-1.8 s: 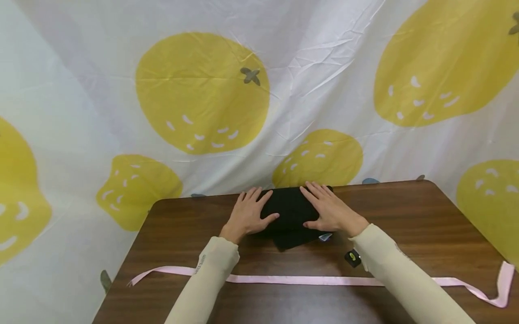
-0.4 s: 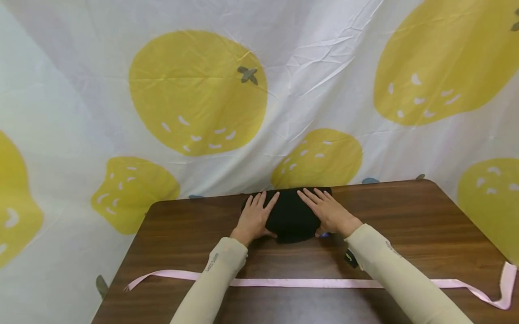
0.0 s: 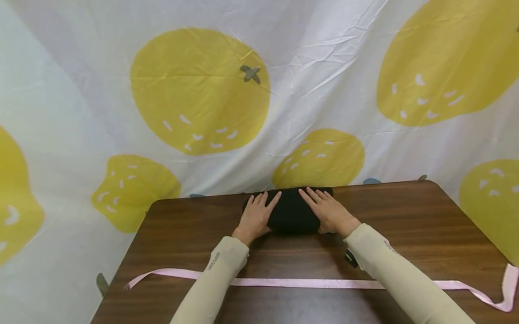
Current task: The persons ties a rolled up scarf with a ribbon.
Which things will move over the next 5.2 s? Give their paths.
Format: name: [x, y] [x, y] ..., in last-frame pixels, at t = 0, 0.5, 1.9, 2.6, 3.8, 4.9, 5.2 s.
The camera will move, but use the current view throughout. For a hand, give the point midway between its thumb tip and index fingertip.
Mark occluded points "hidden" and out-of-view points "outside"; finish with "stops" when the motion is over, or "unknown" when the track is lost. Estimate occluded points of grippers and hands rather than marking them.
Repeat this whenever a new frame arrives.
left hand: [279, 209] [279, 208] [275, 203] [272, 199] [265, 199] [265, 203] [266, 205]
right hand: [309, 209] [310, 205] [310, 201] [309, 201] [309, 206] [302, 220] [301, 225]

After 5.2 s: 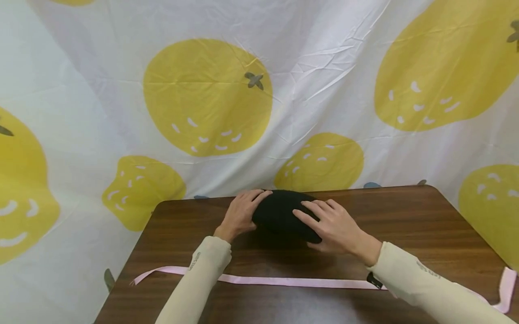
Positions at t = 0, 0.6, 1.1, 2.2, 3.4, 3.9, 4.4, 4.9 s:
black rolled scarf: [285, 214] [289, 219] [301, 230] [308, 254] [304, 262] stops
left hand: [268, 205] [273, 209] [280, 214] [292, 227] [292, 226] [291, 228] stops
right hand: [301, 224] [295, 238] [292, 250] [294, 265] [277, 283] [276, 292] stops

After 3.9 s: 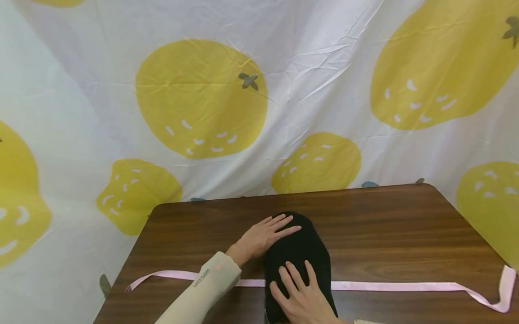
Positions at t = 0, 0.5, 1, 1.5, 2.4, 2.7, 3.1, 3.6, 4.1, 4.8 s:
pink satin ribbon: [338, 285] [338, 285] [338, 285] [338, 285] [338, 285] [338, 285] [338, 285] [338, 285] [338, 285] [256, 285]
left hand: [289, 230] [288, 230] [287, 232] [283, 236] [261, 241] [254, 244] [253, 249] [253, 262] [253, 268] [254, 271]
right hand: [273, 295] [272, 296] [273, 295] [273, 295] [288, 263] [309, 245] [326, 238] [331, 255] [330, 267] [331, 269]

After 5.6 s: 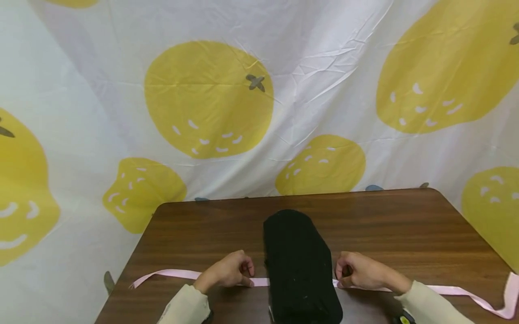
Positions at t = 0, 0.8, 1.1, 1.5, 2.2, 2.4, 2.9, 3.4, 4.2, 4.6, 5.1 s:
pink satin ribbon: [262, 282] [261, 281] [260, 278] [261, 277] [260, 273] [260, 274] [260, 273] [260, 272] [262, 261] [263, 259] [263, 257]
left hand: [255, 274] [254, 274] [253, 269] [253, 270] [253, 265] [252, 267] [251, 268] [252, 266] [258, 252] [261, 248] [261, 244]
right hand: [337, 276] [336, 277] [336, 270] [338, 267] [333, 259] [340, 261] [341, 269] [343, 263] [336, 251] [333, 248] [331, 243]

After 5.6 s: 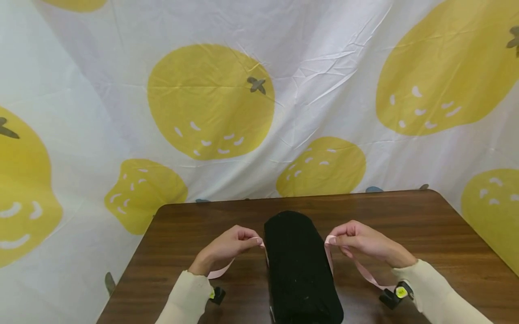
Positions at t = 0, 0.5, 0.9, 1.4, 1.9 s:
pink satin ribbon: [328, 255] [326, 255] [322, 254] [319, 251] [312, 244]
left hand: [265, 240] [271, 236] [277, 235] [282, 234] [289, 234]
right hand: [328, 240] [322, 235] [314, 233] [307, 229] [301, 227]

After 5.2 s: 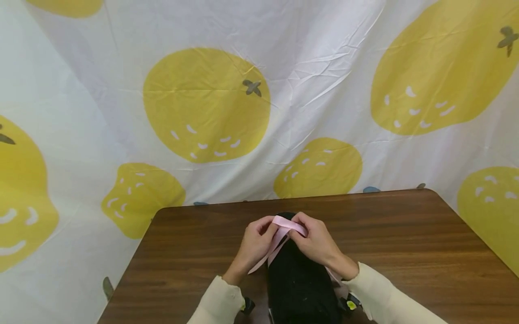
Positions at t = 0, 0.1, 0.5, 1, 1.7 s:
left hand: [283, 219] [283, 218] [282, 217] [279, 215] [270, 213]
right hand: [292, 226] [292, 225] [295, 221] [295, 220] [299, 215]

